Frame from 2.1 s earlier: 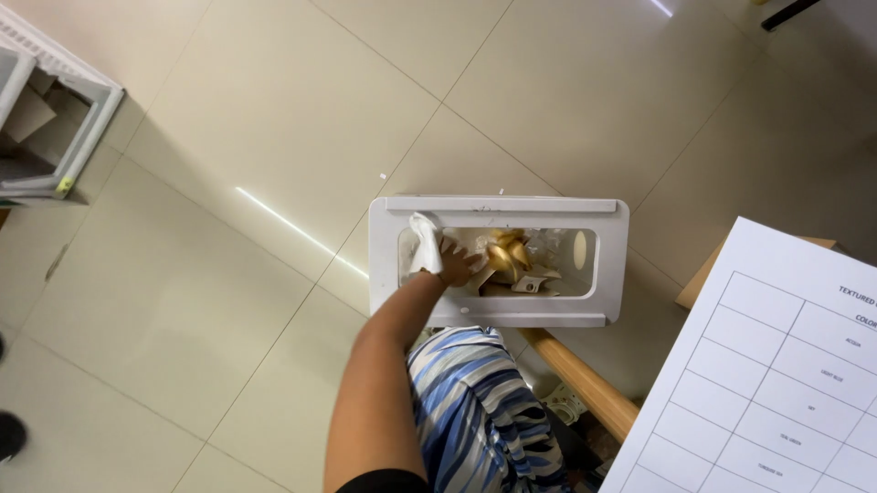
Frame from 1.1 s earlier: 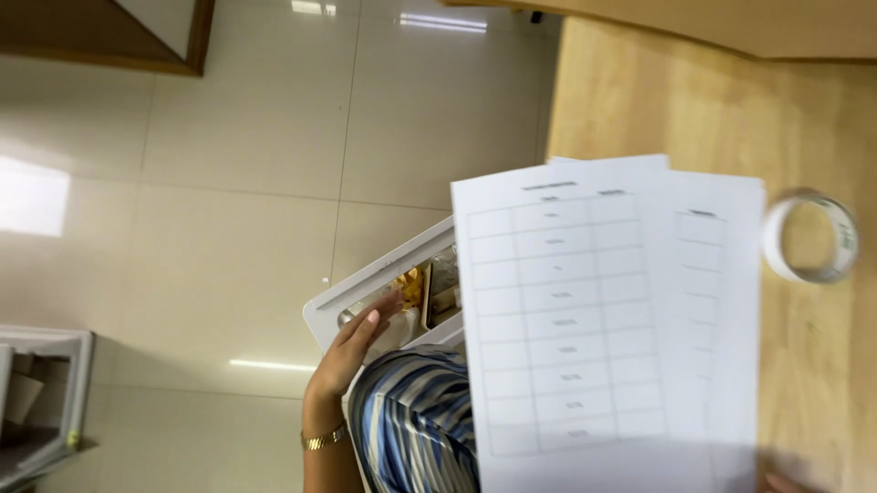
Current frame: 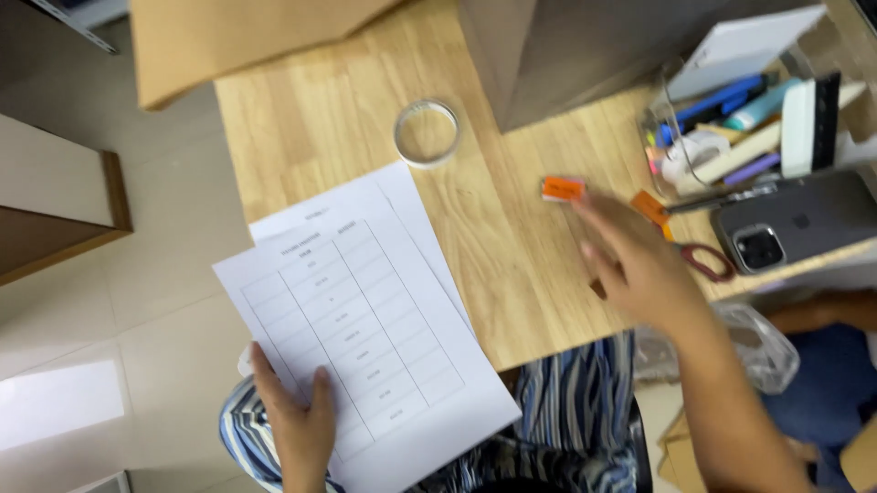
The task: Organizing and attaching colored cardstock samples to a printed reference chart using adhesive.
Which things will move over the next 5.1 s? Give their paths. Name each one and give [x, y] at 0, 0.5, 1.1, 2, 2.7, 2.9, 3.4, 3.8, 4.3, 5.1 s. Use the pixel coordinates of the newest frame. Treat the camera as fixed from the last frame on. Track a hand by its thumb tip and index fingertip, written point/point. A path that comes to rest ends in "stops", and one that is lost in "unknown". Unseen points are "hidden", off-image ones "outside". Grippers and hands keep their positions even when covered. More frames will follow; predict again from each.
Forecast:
printed chart sheets: [359, 336] [370, 323] stops
stack of colored cardstock samples: [562, 189] [543, 282] [560, 317] stops
rust cardstock sample: [650, 207] [650, 207] [650, 207] [583, 209] [524, 254] stops
pale orange cardstock sample: hidden hidden hidden hidden [563, 225] [563, 225] [523, 212] stops
golden orange cardstock sample: hidden hidden hidden [605, 221] [594, 218] [595, 219] [607, 215] [609, 220] [596, 197] [593, 170]
maroon cardstock sample: [665, 248] [665, 248] [665, 248] [601, 229] [600, 229] [602, 230] [614, 240] [687, 269] [673, 259] [605, 145]
left hand: [320, 377]/[255, 353] [378, 362]/[316, 326] [611, 265]/[648, 236] [561, 222]/[578, 196] [519, 260]/[518, 257] [540, 247]/[538, 238] [524, 228]/[523, 199] [594, 228]/[597, 208] [591, 191]/[592, 188] [300, 387]/[293, 369]
right hand: [581, 256]/[575, 212] [515, 340]/[523, 275] [658, 284]/[679, 251] [669, 245]/[668, 237] [602, 250]/[603, 234] [596, 243]/[613, 222] [605, 248]/[621, 241] [674, 281]/[692, 260] [666, 270]/[675, 251] [617, 149]/[602, 140]

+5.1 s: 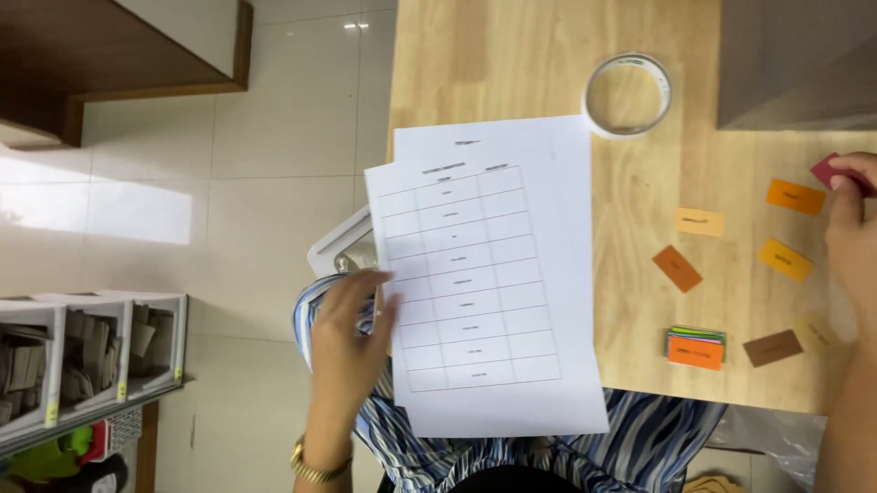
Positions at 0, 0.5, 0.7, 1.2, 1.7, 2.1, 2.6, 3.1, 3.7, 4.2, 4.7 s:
printed chart sheets: [477, 281] [489, 278] [496, 276] [486, 279] [496, 273] stops
stack of colored cardstock samples: [696, 349] [696, 349] [696, 349] [696, 349] [671, 398] [670, 430] [638, 398] [645, 379] [635, 367] [628, 371] [606, 365]
bright orange cardstock sample: hidden hidden hidden hidden hidden hidden [667, 404] [682, 382] [722, 349] stops
pale pink cardstock sample: hidden hidden hidden hidden hidden hidden hidden hidden [662, 372] [692, 389] hidden
left hand: [398, 303]/[396, 283] [398, 378]/[422, 376] [421, 383]/[434, 380] [407, 377]/[410, 376] [433, 394]/[429, 369] [695, 472]/[678, 376] [655, 392]/[675, 384] [672, 391]/[681, 373] [663, 375]/[666, 358] [666, 386]/[667, 371] [649, 380]/[650, 375]
right hand: [846, 183]/[833, 166] [771, 228]/[760, 215] [689, 379]/[665, 346] [683, 401]/[709, 354] [671, 397]/[662, 376] [681, 424]/[676, 406] [681, 422]/[703, 383] [683, 388]/[695, 374] [723, 351]/[735, 347] [681, 378]/[699, 376] [665, 376]/[682, 363]

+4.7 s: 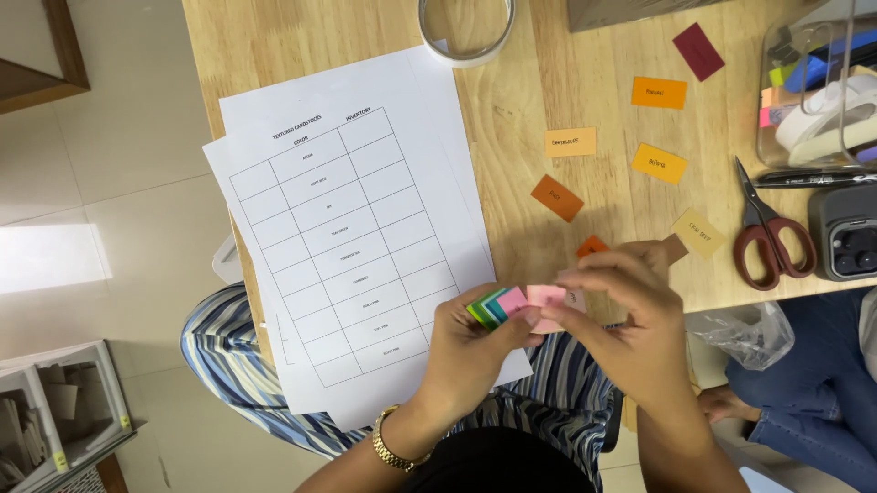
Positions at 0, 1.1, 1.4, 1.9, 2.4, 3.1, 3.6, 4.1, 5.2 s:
stack of colored cardstock samples: [497, 307] [498, 278] [482, 258] [483, 246] [463, 244] [477, 251] [490, 256] [442, 259] [461, 276]
rust cardstock sample: [556, 197] [556, 197] [556, 197] [556, 197] [556, 197] [556, 197] [556, 197] [554, 186] [584, 119]
blush pink cardstock sample: [551, 307] [634, 168] [659, 125] stops
soft pink cardstock sample: hidden [587, 237] [594, 79] [593, 66] stops
peach pink cardstock sample: hidden [525, 270] [505, 254] [538, 229] [518, 117] [517, 104] stops
bright pink cardstock sample: hidden [499, 276] [472, 255] [489, 246] [472, 246] [601, 179] [605, 167] [604, 171] [633, 103]
turquoise cardstock sample: hidden hidden hidden hidden [455, 242] [481, 252] [530, 261] [559, 153] [559, 153]
dark teal blue cardstock sample: hidden hidden hidden hidden hidden hidden [499, 253] [450, 259] [473, 280]
left hand: [535, 312]/[537, 306] [534, 283]/[533, 266] [492, 260]/[513, 256] [501, 247]/[515, 237] [489, 252]/[485, 252] [481, 251]/[503, 240] [525, 273]/[521, 259] [453, 263]/[468, 250] [472, 282]/[494, 277]
right hand: [551, 303]/[564, 286] [597, 232]/[593, 226] [610, 70]/[617, 65] [533, 223]/[529, 214] [494, 161]/[494, 127] [607, 162]/[614, 158] [535, 249]/[525, 237] [501, 254]/[528, 170] [617, 277]/[667, 192]

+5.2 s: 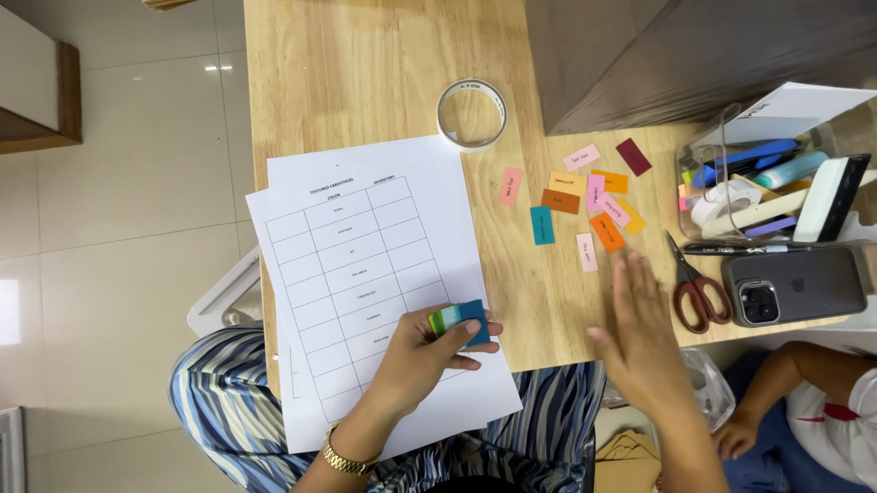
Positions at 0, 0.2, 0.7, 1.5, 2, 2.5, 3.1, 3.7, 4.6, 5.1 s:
stack of colored cardstock samples: [460, 322] [484, 323] [484, 346] [455, 404] [479, 389] [459, 373] [455, 363] [459, 356] [462, 354] [501, 370]
dark teal blue cardstock sample: [474, 322] [502, 325] [550, 353] [485, 391] [525, 394] [516, 395] [549, 326] stops
green cardstock sample: hidden hidden [497, 343] [467, 409] [493, 392] [510, 377] [497, 377] [577, 339] stops
sky blue cardstock sample: hidden hidden hidden hidden hidden [487, 368] [480, 357] [480, 351] [632, 338] [621, 341]
pale blue cardstock sample: hidden hidden hidden hidden hidden [463, 370] [459, 361] [457, 355] [473, 354] [538, 377]
left hand: [475, 321]/[492, 320] [504, 326]/[515, 328] [511, 360]/[515, 353] [454, 390]/[484, 377] [481, 389]/[510, 384] [490, 383]/[494, 375] [484, 374]/[481, 354] [477, 366]/[482, 349] [470, 357]/[490, 342] [526, 382]/[533, 374]
right hand: [592, 321]/[625, 255] [576, 310]/[611, 244] [563, 353]/[570, 344] [497, 391]/[500, 371] [539, 389]/[547, 380] [530, 394]/[538, 366] [541, 347]/[546, 333] [586, 332]/[595, 330] [637, 336]/[651, 320] [550, 379]/[554, 363]

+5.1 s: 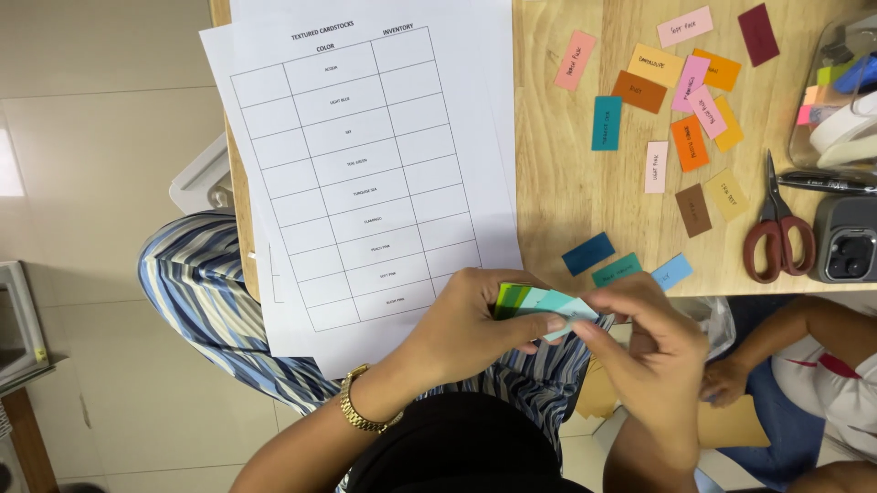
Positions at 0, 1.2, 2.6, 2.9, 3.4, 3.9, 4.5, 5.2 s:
stack of colored cardstock samples: [532, 303] [518, 302] [425, 256] [497, 285] [495, 298] hidden hidden [445, 259]
golden orange cardstock sample: [721, 71] [721, 71] [721, 71] [721, 71] [721, 71] [721, 71] [721, 71] [761, 78]
yellow cardstock sample: [728, 125] [728, 125] [728, 125] [728, 125] [728, 125] [728, 125] [728, 125] [753, 133]
soft pink cardstock sample: [685, 26] [685, 26] [685, 26] [685, 26] [685, 26] [685, 26] [685, 26] [710, 26]
bright pink cardstock sample: [691, 84] [691, 84] [691, 84] [691, 84] [691, 84] [691, 84] [691, 84] [726, 78]
turquoise cardstock sample: [606, 123] [606, 123] [606, 123] [606, 123] [606, 123] [606, 123] [606, 123] [637, 118]
pale blue cardstock sample: [573, 314] [663, 241] [665, 234] [665, 234] [665, 234] [602, 207] [575, 140] [575, 140]
aqua cardstock sample: [552, 303] [549, 308] [568, 192] [568, 192] [568, 192] [568, 180] [563, 171] [578, 105]
left hand: [562, 321]/[569, 310] [528, 308]/[539, 308] [442, 252]/[452, 273] [525, 271]/[509, 284] [504, 258]/[523, 237] [485, 213]/[547, 190] [469, 189]/[544, 175] [411, 215]/[477, 201]
right hand: [587, 317]/[595, 300] [670, 247]/[683, 239] [742, 270]/[736, 265] [752, 300]/[733, 291] [681, 286]/[682, 266] [592, 254]/[606, 216] [564, 251]/[586, 200] [611, 104]/[615, 35]

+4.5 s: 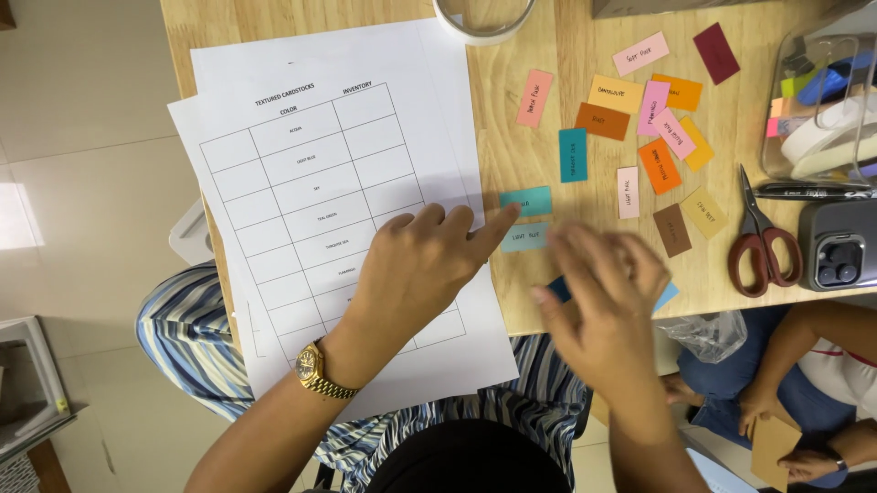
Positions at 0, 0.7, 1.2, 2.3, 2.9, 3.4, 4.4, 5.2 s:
stack of colored cardstock samples: hidden [414, 303] [422, 310] [369, 339] hidden hidden [448, 304] [318, 307]
golden orange cardstock sample: [681, 93] [714, 94] [736, 91] stops
yellow cardstock sample: [697, 145] [715, 147] [729, 151] stops
soft pink cardstock sample: [640, 53] [655, 48] stops
bright pink cardstock sample: [652, 107] [679, 97] [712, 102] stops
turquoise cardstock sample: [573, 155] [596, 143] [631, 133] stops
dark teal blue cardstock sample: [558, 289] [558, 289] [558, 289] [558, 289] [558, 289] [558, 289] [558, 289] [529, 217]
green cardstock sample: [600, 299] [600, 299] [600, 299] [600, 299] [602, 293] [588, 297] [560, 305] [560, 305]
sky blue cardstock sample: [666, 294] [666, 294] [666, 294] [666, 294] [659, 276] [541, 216] [533, 193] [533, 193]
aqua cardstock sample: [526, 203] [534, 136] stops
left hand: [436, 227]/[507, 209] [378, 262]/[439, 244] [441, 287]/[456, 265] [371, 332]/[403, 310] [566, 310]/[586, 295] [536, 323]/[548, 320] [450, 277]/[480, 251] [322, 313]/[351, 266]
right hand: [534, 283]/[551, 230] [566, 134]/[565, 64] [536, 276]/[541, 182] [697, 323]/[703, 280] [648, 323]/[653, 282] [540, 284]/[537, 227] [571, 314]/[565, 279] [521, 287]/[532, 231]

